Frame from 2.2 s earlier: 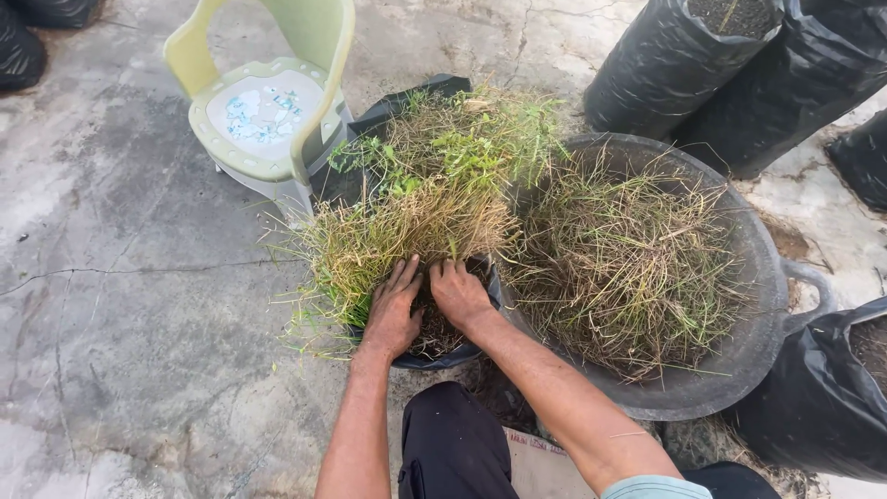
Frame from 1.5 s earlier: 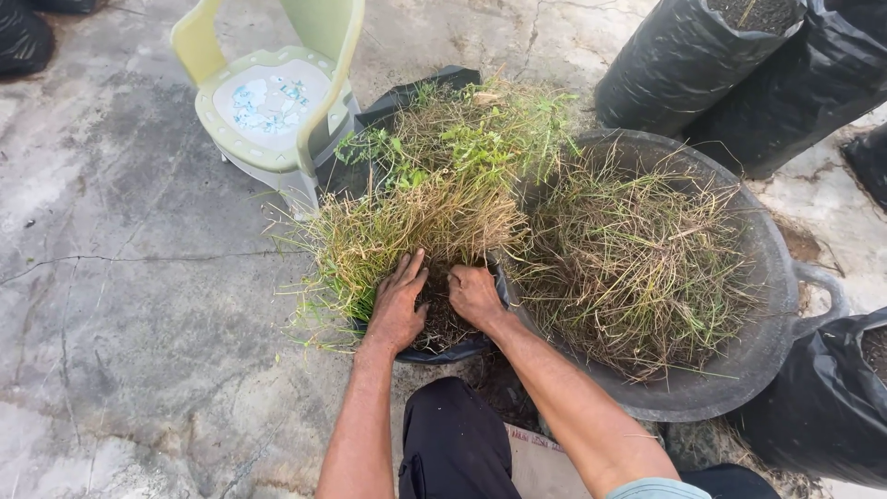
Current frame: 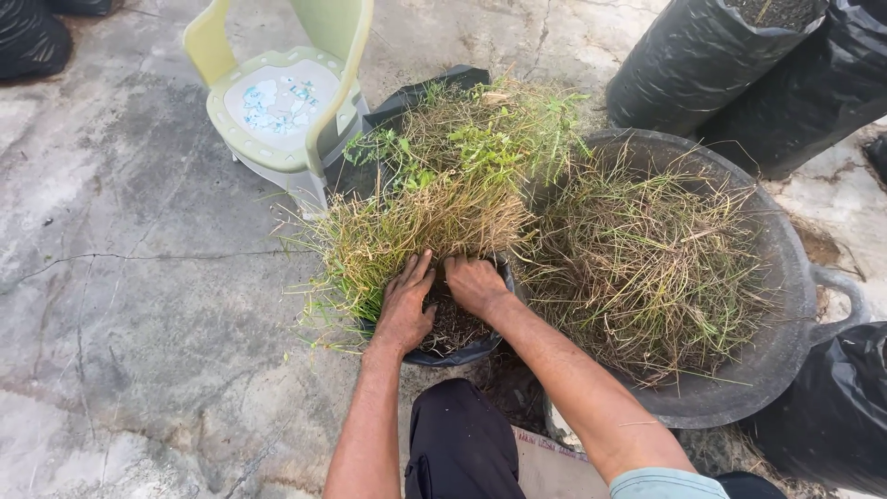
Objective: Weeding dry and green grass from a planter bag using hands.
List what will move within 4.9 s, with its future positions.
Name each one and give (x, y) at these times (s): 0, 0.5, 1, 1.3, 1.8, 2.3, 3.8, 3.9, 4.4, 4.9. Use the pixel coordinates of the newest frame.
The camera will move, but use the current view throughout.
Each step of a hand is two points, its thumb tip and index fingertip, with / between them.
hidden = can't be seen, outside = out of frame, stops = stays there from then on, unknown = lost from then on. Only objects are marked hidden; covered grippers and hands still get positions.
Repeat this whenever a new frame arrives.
small tuft of dry grass: hidden (456, 277) (469, 266) (475, 267) (517, 257) (664, 263) hidden hidden hidden hidden
left hand: (433, 309)/(432, 270) (431, 295)/(431, 264) (436, 299)/(430, 263) (456, 301)/(447, 270) (487, 297)/(481, 274) (578, 307)/(576, 281) (654, 313)/(656, 273) (642, 309)/(644, 269) (558, 292)/(553, 257) (465, 282)/(455, 253)
right hand: (461, 278)/(458, 270) (454, 281)/(457, 275) (467, 269)/(471, 270) (468, 273)/(469, 274) (514, 262)/(512, 263) (660, 260)/(657, 260) (709, 297)/(709, 292) (686, 299)/(699, 315) (589, 282)/(598, 256) (499, 281)/(494, 276)

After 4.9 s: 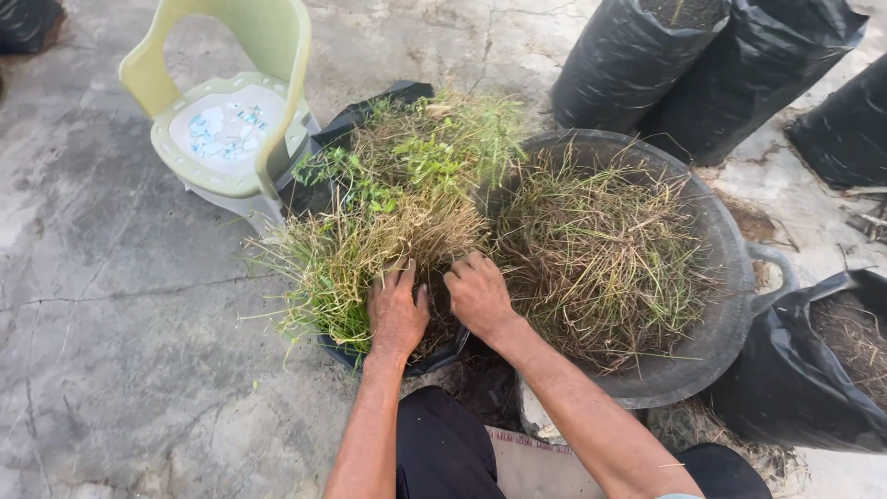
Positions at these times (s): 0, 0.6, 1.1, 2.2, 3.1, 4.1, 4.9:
thin bunch of dry grass stems: hidden hidden hidden (441, 275) (425, 270) (415, 283) (428, 294)
left hand: (424, 289)/(412, 262) (398, 302)/(387, 261) (399, 307)/(387, 261) (395, 312)/(385, 260) (395, 310)/(385, 260) (394, 311)/(386, 261) (416, 313)/(399, 271)
right hand: (456, 286)/(452, 281) (433, 282)/(428, 269) (432, 276)/(432, 260) (435, 283)/(442, 300) (428, 288)/(421, 280) (423, 295)/(426, 286) (425, 301)/(425, 297)

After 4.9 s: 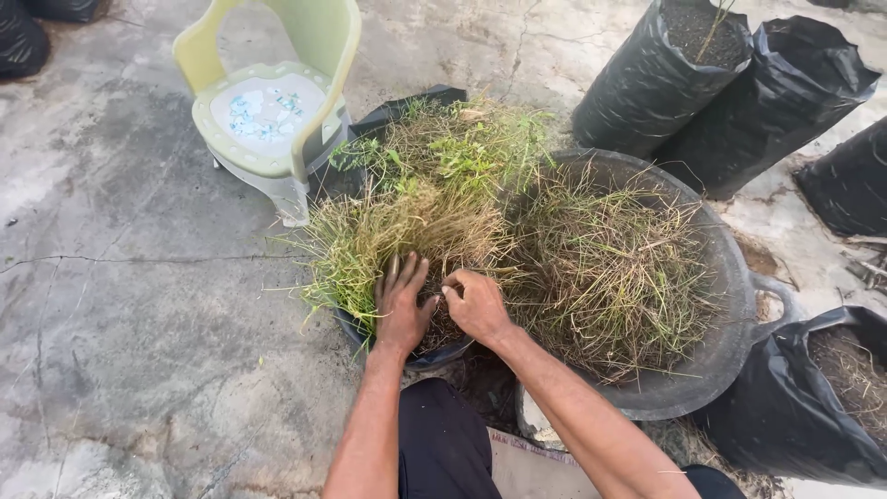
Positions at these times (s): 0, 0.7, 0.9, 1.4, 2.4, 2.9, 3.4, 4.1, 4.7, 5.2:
thin bunch of dry grass stems: (450, 284) (476, 278) (498, 272) (525, 277) (666, 313) hidden hidden hidden hidden hidden
left hand: (435, 302)/(423, 261) (428, 309)/(418, 284) (447, 304)/(435, 278) (472, 261)/(481, 260) (623, 298)/(626, 296) (604, 286)/(567, 266) (590, 298)/(577, 302) (610, 339)/(577, 303) (608, 316)/(622, 269) (563, 319)/(565, 292)
right hand: (447, 290)/(447, 286) (474, 284)/(474, 282) (499, 273)/(501, 272) (548, 281)/(547, 281) (709, 321)/(708, 323) (707, 324)/(717, 304) (690, 330)/(700, 344) (663, 338)/(674, 319) (620, 317)/(642, 271) (603, 335)/(617, 300)

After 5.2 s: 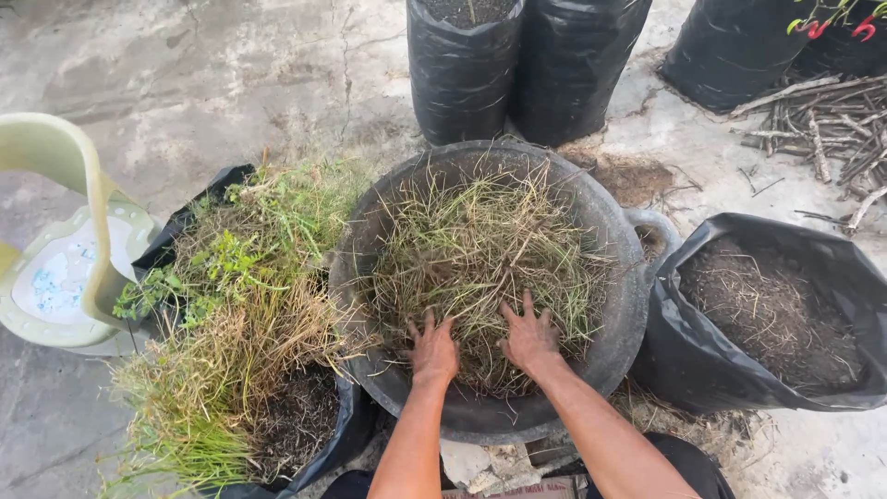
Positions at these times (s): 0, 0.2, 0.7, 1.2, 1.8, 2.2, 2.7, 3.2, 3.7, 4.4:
small bunch of grass with roots: hidden hidden hidden hidden hidden hidden hidden hidden (289, 366) (307, 380)
left hand: (453, 347)/(449, 316) (435, 355)/(437, 330) (443, 375)/(438, 335) (457, 351)/(436, 343) (349, 378)/(341, 355) (291, 396)/(278, 374) (287, 417)/(244, 375) stops
right hand: (500, 344)/(503, 301) (515, 347)/(509, 306) (511, 354)/(516, 313) (513, 337)/(509, 301) (385, 343)/(374, 314) (319, 382)/(298, 358) (308, 387)/(283, 370) (290, 380)/(282, 370) (300, 392)/(294, 372) (301, 379)/(313, 382)

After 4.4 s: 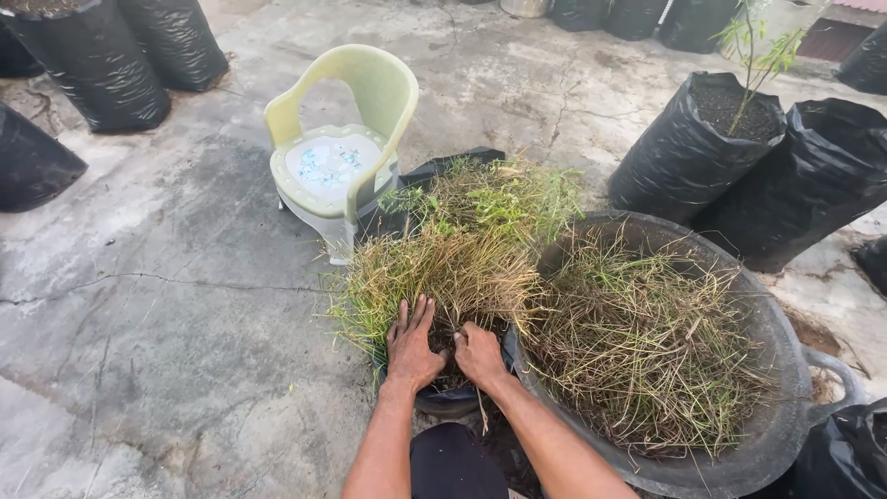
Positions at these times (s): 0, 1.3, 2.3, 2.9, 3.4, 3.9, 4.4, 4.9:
small bunch of grass with roots: (462, 335) (466, 332) (489, 323) (497, 328) (543, 320) (690, 337) (780, 354) hidden
left hand: (444, 355)/(428, 299) (448, 340)/(446, 331) (444, 333)/(442, 315) (456, 332)/(455, 329) (483, 315)/(480, 309) (669, 340)/(667, 331) (718, 338)/(720, 325) (654, 332)/(672, 292)
right hand: (459, 332)/(464, 340) (463, 331)/(467, 329) (489, 325)/(492, 324) (494, 329)/(493, 329) (540, 317)/(536, 316) (690, 334)/(689, 332) (782, 354)/(781, 348) (757, 351)/(775, 315)

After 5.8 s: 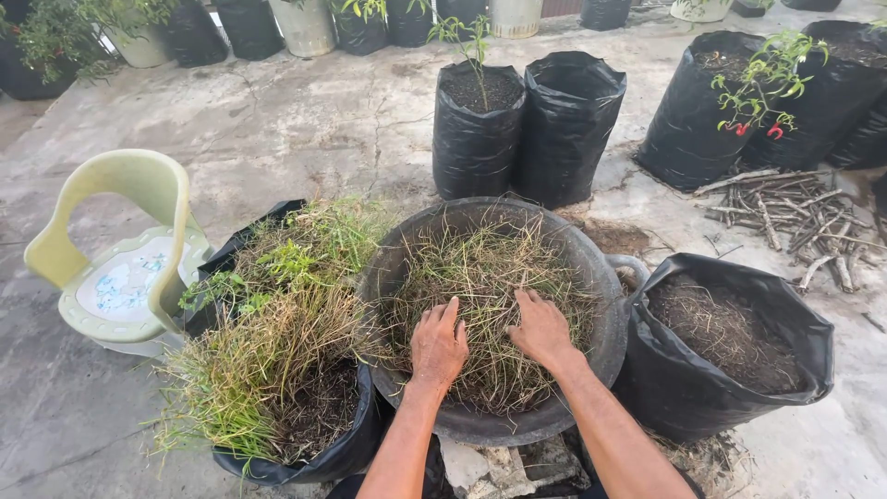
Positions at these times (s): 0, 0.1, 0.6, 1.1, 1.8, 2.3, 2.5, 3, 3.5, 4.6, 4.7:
left hand: (460, 325)/(452, 299) (456, 324)/(448, 299) (415, 328)/(410, 308) (341, 349)/(335, 336) (276, 404)/(261, 382) (278, 404)/(264, 386) (278, 404)/(264, 384) (280, 406)/(265, 386) (282, 406)/(267, 387) (292, 403)/(279, 378) (291, 399)/(275, 382)
right hand: (512, 332)/(521, 290) (504, 329)/(517, 288) (461, 323)/(469, 291) (393, 335)/(394, 309) (311, 393)/(299, 383) (311, 392)/(299, 380) (312, 387)/(306, 375) (326, 390)/(325, 385) (332, 390)/(331, 381) (310, 400)/(316, 396) (312, 400)/(315, 393)

